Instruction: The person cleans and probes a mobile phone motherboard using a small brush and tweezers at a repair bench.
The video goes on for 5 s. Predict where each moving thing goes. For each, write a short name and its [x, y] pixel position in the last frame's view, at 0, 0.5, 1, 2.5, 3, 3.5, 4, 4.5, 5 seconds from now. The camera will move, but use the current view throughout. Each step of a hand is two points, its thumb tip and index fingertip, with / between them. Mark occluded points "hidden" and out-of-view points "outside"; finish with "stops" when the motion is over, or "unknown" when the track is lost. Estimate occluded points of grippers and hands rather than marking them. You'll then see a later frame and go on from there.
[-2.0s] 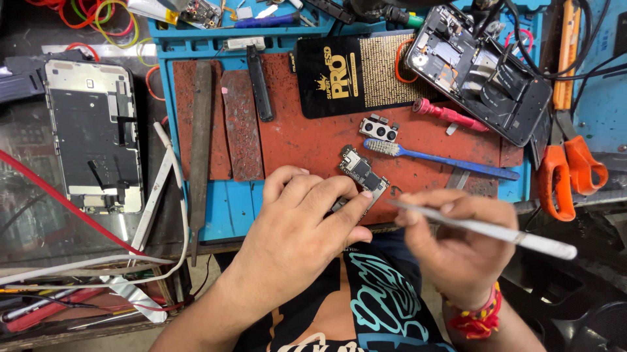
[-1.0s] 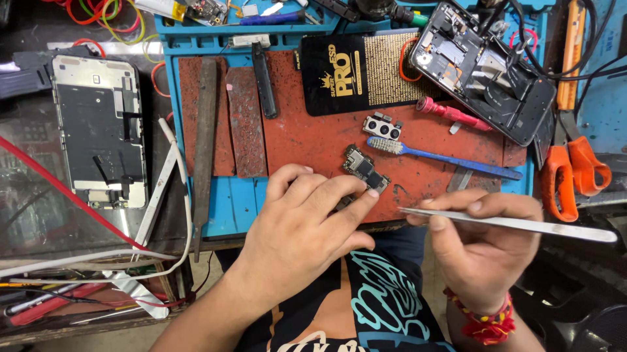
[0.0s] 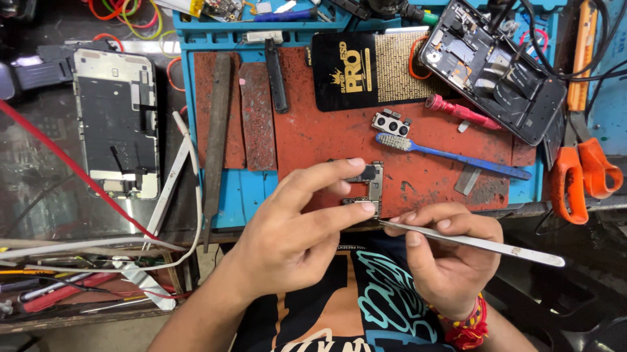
silver metal tweezers: [470, 242] [459, 245] [450, 252] [404, 94] stops
blue toothbrush: [454, 157] [454, 157] [454, 157] [471, 165] [452, 216] [445, 199] [441, 190] [444, 198] [415, 233]
left hand: [334, 227]/[368, 210] [361, 228]/[392, 189] [362, 227]/[389, 178] [372, 220]/[373, 160] [368, 221]/[375, 161] [367, 229]/[381, 173] [366, 227]/[378, 174] [366, 228]/[377, 175] [373, 222]/[375, 167]
right hand: [411, 230]/[447, 220] [403, 233]/[438, 224] [396, 231]/[428, 226] [492, 176]/[503, 163] [456, 231]/[454, 207] [447, 214]/[428, 193] [455, 207]/[431, 183] [448, 214]/[429, 193] [417, 252]/[420, 223]

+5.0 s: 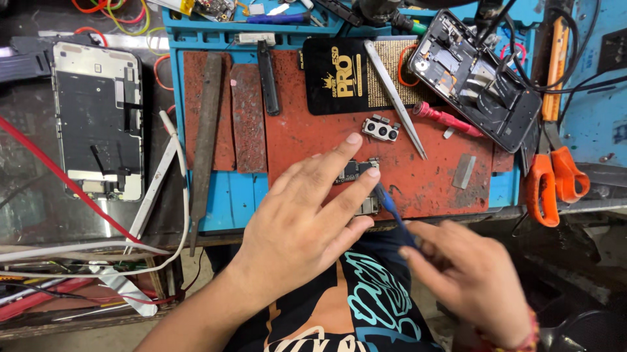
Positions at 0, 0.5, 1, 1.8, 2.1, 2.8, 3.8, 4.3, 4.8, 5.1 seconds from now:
blue toothbrush: [407, 236] [398, 245] [393, 243] [400, 244] [402, 245] [446, 226] [486, 190] [450, 228] [396, 242] [386, 247]
left hand: [368, 226]/[372, 171] [370, 225]/[367, 158] [371, 222]/[365, 158] [372, 223]/[367, 159] [372, 223]/[367, 157] [373, 224]/[370, 162] [364, 219]/[354, 176] [370, 185]/[363, 133] [360, 214]/[351, 144] [362, 212]/[348, 139]
right hand: [408, 254]/[412, 226] [394, 264]/[398, 229] [388, 262]/[390, 227] [397, 258]/[398, 226] [398, 256]/[398, 224] [436, 240]/[444, 211] [474, 204]/[486, 184] [441, 239]/[454, 216] [385, 256]/[396, 208] [371, 256]/[378, 209]

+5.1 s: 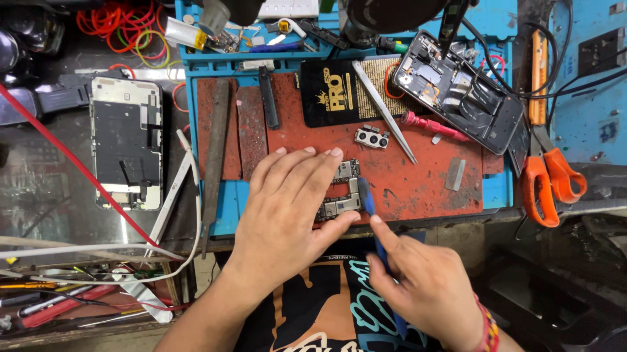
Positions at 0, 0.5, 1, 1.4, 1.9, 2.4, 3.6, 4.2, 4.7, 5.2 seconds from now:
blue toothbrush: [380, 250] [375, 242] [381, 255] [381, 244] [386, 257] [379, 246] [423, 129] stops
phone motherboard: [342, 189] [341, 191] [343, 189] [344, 191] [344, 194] [342, 193] [312, 145] stops
triple-lens phone camera module: [371, 138] [371, 138] [371, 138] [371, 138] [371, 138] [371, 138] [367, 176] [365, 193] stops
left hand: [354, 217]/[336, 152] [353, 220]/[336, 153] [354, 218]/[335, 150] [354, 219]/[339, 153] [355, 220]/[340, 155] [353, 219]/[338, 155] [328, 189]/[324, 147] [346, 208]/[345, 185] stops
right hand: [369, 261]/[371, 215] [364, 250]/[366, 206] [367, 258]/[367, 211] [372, 256]/[369, 211] [372, 261]/[368, 215] [373, 261]/[368, 215] [377, 181]/[366, 151] [400, 209]/[404, 194] [393, 203]/[398, 184] [382, 197]/[383, 173]

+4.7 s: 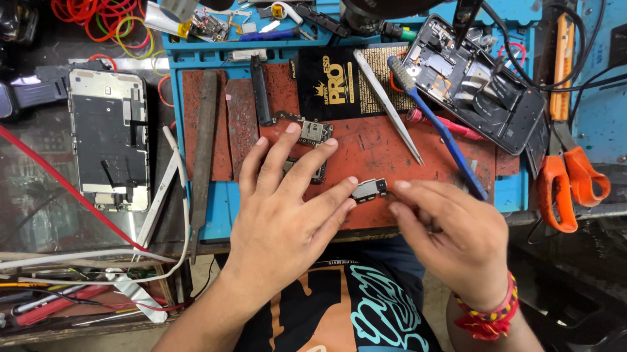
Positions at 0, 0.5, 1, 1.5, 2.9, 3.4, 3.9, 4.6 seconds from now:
silver metal tweezers: [388, 107] [388, 107] [388, 107] [388, 107] [492, 218] [435, 270] [432, 266] [405, 148]
left hand: [349, 207]/[350, 185] [346, 207]/[347, 183] [347, 209]/[344, 180] [353, 222]/[342, 207] [360, 225]/[359, 182] [347, 221]/[364, 193] [347, 220]/[363, 193] [353, 223]/[362, 161]
right hand: [399, 205]/[405, 185] [387, 198]/[390, 173] [387, 200]/[390, 179] [390, 203]/[378, 174] [431, 227]/[433, 223] [378, 235]/[394, 229] [379, 232]/[400, 234] [401, 171]/[422, 139]

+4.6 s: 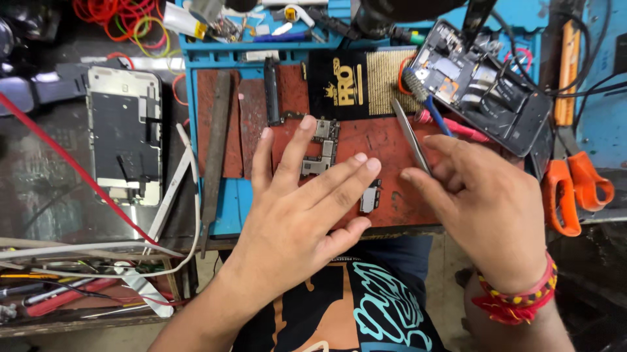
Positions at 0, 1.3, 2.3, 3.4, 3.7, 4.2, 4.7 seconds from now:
silver metal tweezers: [415, 150] [424, 137] stops
blue toothbrush: [445, 131] [395, 237] [392, 241] [451, 232] [442, 199] [427, 187] [431, 182]
triple-lens phone camera module: [369, 198] [359, 190] [360, 190] [367, 203] [373, 211] hidden hidden
left hand: [362, 223]/[374, 162] [360, 206]/[352, 186] [360, 203]/[354, 187] [368, 219]/[367, 184] [371, 229]/[378, 205] [366, 230]/[379, 206] [364, 229]/[378, 205]
right hand: [411, 173]/[432, 141] [388, 256]/[390, 217] [388, 259]/[387, 216] [432, 238]/[447, 196] [393, 215]/[443, 152] [376, 204]/[431, 132] [380, 199]/[419, 134]

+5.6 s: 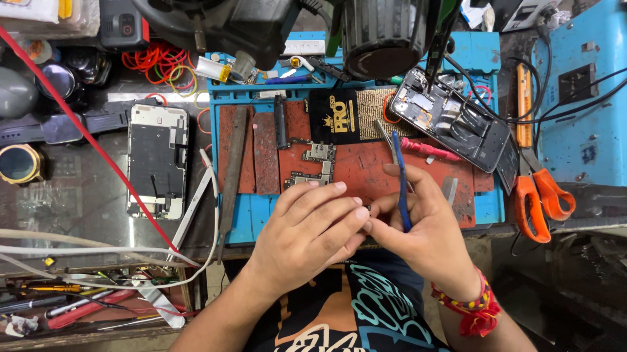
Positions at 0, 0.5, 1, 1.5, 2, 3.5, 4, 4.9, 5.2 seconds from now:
blue toothbrush: [404, 198] [404, 196] [405, 198] [417, 225] [430, 253] [408, 249] [403, 265] [393, 254] [391, 250]
triple-lens phone camera module: hidden hidden [360, 230] [352, 216] [354, 213] [361, 214] [365, 210] [360, 207] [360, 205]
left hand: [360, 233]/[364, 209] [361, 231]/[361, 208] [360, 245]/[362, 208] [358, 229]/[350, 207] [361, 232]/[353, 211] [367, 235]/[361, 196] [367, 230]/[361, 213] [365, 227]/[358, 212] [364, 227]/[355, 212]
right hand: [371, 221]/[388, 170] [369, 224]/[384, 175] [372, 228]/[383, 180] [406, 240]/[410, 196] [402, 253]/[408, 227] [381, 254]/[385, 207] [409, 263]/[399, 233] [384, 261]/[384, 230] [382, 268]/[381, 230]

